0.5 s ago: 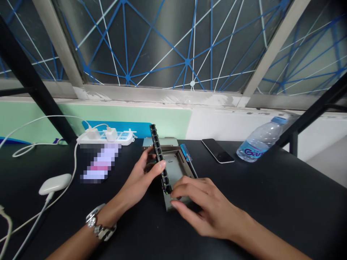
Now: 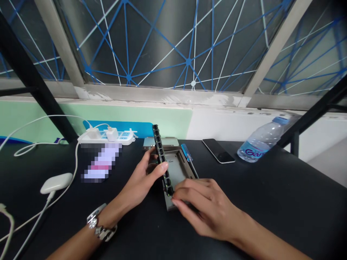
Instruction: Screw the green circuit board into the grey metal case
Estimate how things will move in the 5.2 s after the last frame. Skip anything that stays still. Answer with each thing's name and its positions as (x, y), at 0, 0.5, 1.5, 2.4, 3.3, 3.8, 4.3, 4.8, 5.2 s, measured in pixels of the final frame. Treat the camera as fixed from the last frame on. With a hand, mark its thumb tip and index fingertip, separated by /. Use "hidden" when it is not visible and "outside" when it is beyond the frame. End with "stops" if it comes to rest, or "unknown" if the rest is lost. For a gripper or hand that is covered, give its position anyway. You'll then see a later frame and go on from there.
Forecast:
green circuit board: (163, 162) (163, 162) (169, 160) (169, 161) (175, 162) (175, 164) (178, 174) (176, 163) (176, 163)
left hand: (164, 162)/(162, 148) (165, 163)/(163, 149) (163, 164)/(159, 146) (152, 155)/(151, 159) (155, 169)/(161, 163) (158, 181)/(165, 166) (164, 170)/(171, 169) (165, 168)/(163, 170) (161, 162)/(161, 168)
right hand: (178, 201)/(176, 201) (179, 203)/(176, 205) (181, 189)/(180, 166) (191, 176)/(179, 183) (200, 152)/(194, 169) (200, 155)/(198, 171) (201, 154)/(203, 166) (190, 159)/(190, 164) (191, 157)/(196, 169)

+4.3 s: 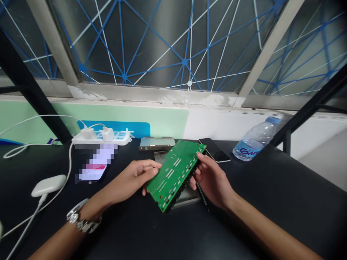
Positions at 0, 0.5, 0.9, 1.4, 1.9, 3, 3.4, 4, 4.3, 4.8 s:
green circuit board: (173, 174) (172, 163) (172, 163) (171, 160) (171, 167) (178, 170) (175, 179) (170, 159) (172, 164) (171, 166)
left hand: (159, 170)/(166, 169) (161, 168)/(159, 170) (157, 163)/(157, 168) (146, 155)/(154, 166) (145, 153)/(153, 162) (167, 185)/(176, 168) (161, 178)/(167, 150) (163, 189)/(158, 144) (151, 164)/(161, 150) (151, 170)/(165, 158)
right hand: (196, 153)/(198, 166) (185, 159)/(185, 163) (186, 157)/(192, 169) (186, 157)/(186, 163) (195, 159)/(183, 154) (176, 183)/(174, 169) (174, 185)/(168, 173) (178, 180)/(177, 185) (188, 167)/(188, 171) (190, 162)/(190, 167)

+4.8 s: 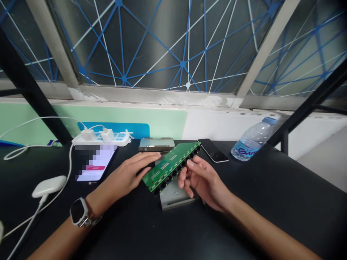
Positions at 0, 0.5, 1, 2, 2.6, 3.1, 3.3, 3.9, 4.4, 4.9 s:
green circuit board: (170, 166) (161, 166) (156, 162) (160, 163) (168, 177) (166, 176) (161, 173) (164, 169) (165, 163) (164, 154)
left hand: (150, 171)/(163, 158) (152, 163)/(158, 161) (148, 153)/(151, 152) (148, 152)/(155, 145) (168, 177)/(162, 147) (166, 168)/(162, 148) (161, 164)/(159, 147) (156, 162)/(153, 146) (149, 157)/(152, 147) (150, 155)/(151, 158)
right hand: (188, 162)/(188, 167) (183, 164)/(179, 177) (176, 211)/(176, 179) (173, 184)/(171, 170) (171, 183)/(162, 176) (169, 183)/(160, 171) (168, 179)/(158, 173) (174, 179)/(173, 172) (180, 166)/(182, 168) (184, 159)/(182, 165)

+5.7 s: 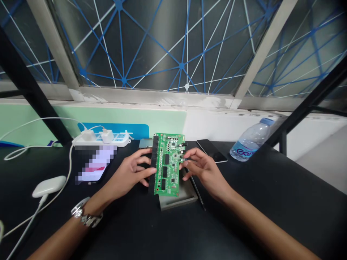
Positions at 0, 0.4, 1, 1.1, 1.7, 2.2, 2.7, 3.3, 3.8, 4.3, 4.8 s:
green circuit board: (168, 164) (168, 164) (154, 171) (157, 173) (167, 154) (164, 163) (158, 179) (162, 158) (175, 175) (161, 165) (166, 172)
left hand: (157, 169)/(153, 151) (156, 169)/(155, 156) (158, 173)/(161, 162) (160, 172)/(163, 161) (152, 158)/(151, 156) (149, 161)/(149, 142) (156, 162)/(160, 150) (144, 156)/(147, 140) (168, 167)/(161, 152) (157, 161)/(156, 164) (162, 166)/(160, 162)
right hand: (183, 162)/(187, 160) (184, 162)/(193, 158) (167, 202)/(157, 180) (166, 201)/(160, 178) (181, 162)/(178, 171) (184, 167)/(173, 153) (166, 224)/(166, 158) (176, 179)/(173, 148) (179, 171)/(161, 164) (173, 166)/(172, 161) (179, 177)/(177, 159)

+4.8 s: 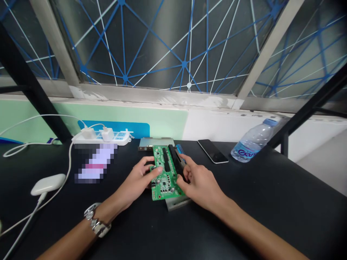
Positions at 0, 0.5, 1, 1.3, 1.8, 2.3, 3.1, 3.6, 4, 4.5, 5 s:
green circuit board: (167, 172) (172, 179) (172, 181) (172, 180) (173, 182) (175, 182) (172, 183) (167, 186) (169, 186) (171, 185) (172, 183)
grey metal case: (177, 201) (177, 201) (177, 201) (177, 201) (177, 201) (177, 201) (173, 186) (168, 187) (169, 187) (172, 185) (173, 183)
left hand: (163, 166)/(161, 161) (165, 178)/(162, 181) (165, 179)/(160, 182) (164, 179)/(160, 180) (165, 184)/(160, 184) (163, 183)/(160, 184) (158, 155)/(161, 153) (156, 156)/(164, 155) (156, 156)/(165, 155) (156, 156)/(164, 156) (152, 158)/(163, 155)
right hand: (180, 177)/(178, 158) (186, 179)/(177, 164) (185, 178)/(179, 168) (185, 178)/(180, 171) (188, 182)/(182, 174) (186, 176)/(190, 169) (184, 179)/(185, 174) (168, 175)/(172, 175) (169, 175)/(173, 176) (172, 174)/(176, 177) (188, 185)/(185, 176)

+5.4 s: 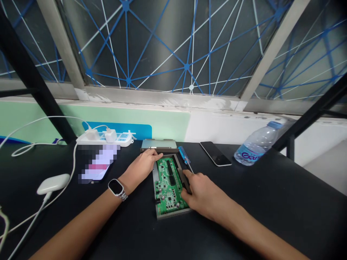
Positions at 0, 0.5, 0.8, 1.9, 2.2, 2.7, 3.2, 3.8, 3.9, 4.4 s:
blue-handled screwdriver: (187, 161) (187, 161) (187, 161) (193, 151) (210, 151) (210, 152) (209, 152) (211, 153) stops
left hand: (153, 159)/(165, 156) (143, 160)/(143, 163) (140, 166)/(139, 168) (159, 157)/(155, 165) (162, 154)/(157, 163) (161, 156)/(158, 165) (161, 156)/(158, 165) (162, 155)/(157, 165) stops
right hand: (186, 189)/(183, 185) (184, 190)/(182, 185) (184, 190)/(182, 186) (190, 154)/(194, 159) (196, 151)/(196, 154) (196, 153)/(195, 155) (195, 154)/(195, 155) (196, 155)/(194, 155) (195, 155)/(193, 156) (195, 158)/(188, 157)

